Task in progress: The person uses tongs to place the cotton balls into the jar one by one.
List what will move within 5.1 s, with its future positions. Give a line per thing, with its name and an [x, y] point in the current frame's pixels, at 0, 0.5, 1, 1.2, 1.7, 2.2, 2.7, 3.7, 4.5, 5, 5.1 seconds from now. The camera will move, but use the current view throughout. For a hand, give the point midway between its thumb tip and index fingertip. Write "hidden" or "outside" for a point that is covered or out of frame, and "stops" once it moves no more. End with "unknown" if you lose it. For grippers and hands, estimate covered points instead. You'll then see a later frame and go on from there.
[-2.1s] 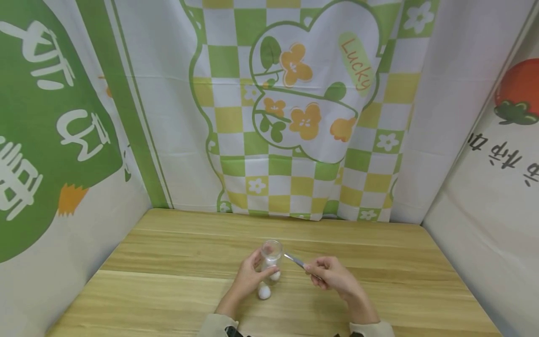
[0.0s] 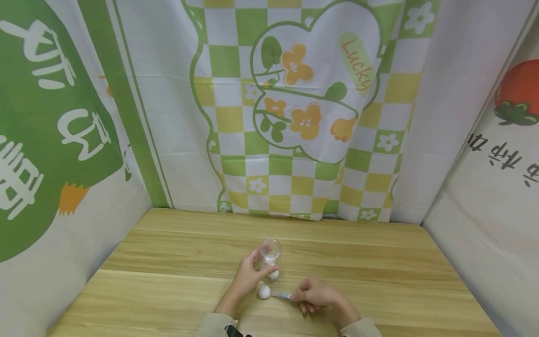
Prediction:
metal tweezers: [290, 297] [285, 296] [286, 297] [288, 298] [292, 297] [296, 295] [302, 290] [310, 272] [305, 260] [299, 255] [297, 255]
white cotton ball: [264, 292] [264, 292] [264, 290] [266, 290] [269, 290] [274, 287] [280, 282] [287, 262] [283, 249] [277, 245] [275, 245]
right hand: [285, 299] [281, 299] [282, 298] [284, 298] [287, 299] [292, 297] [300, 292] [307, 274] [302, 264] [295, 260] [294, 260]

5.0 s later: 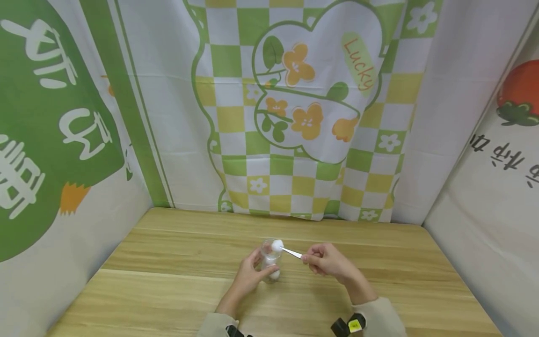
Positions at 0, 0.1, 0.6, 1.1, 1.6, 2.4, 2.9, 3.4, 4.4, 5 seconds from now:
metal tweezers: [300, 256] [298, 255] [296, 257] [297, 257] [304, 257] [314, 267] [316, 270] [316, 271] [316, 275] [314, 279]
white cotton ball: [278, 245] [276, 245] [272, 250] [268, 261] stops
right hand: [296, 260] [295, 260] [293, 261] [293, 261] [299, 262] [301, 266] [302, 266] [303, 267] [303, 269] [302, 272]

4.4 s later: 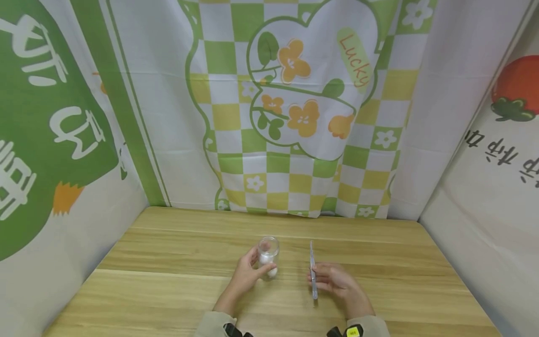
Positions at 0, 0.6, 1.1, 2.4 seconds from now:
metal tweezers: [313, 271] [311, 276] [308, 279] [304, 281]

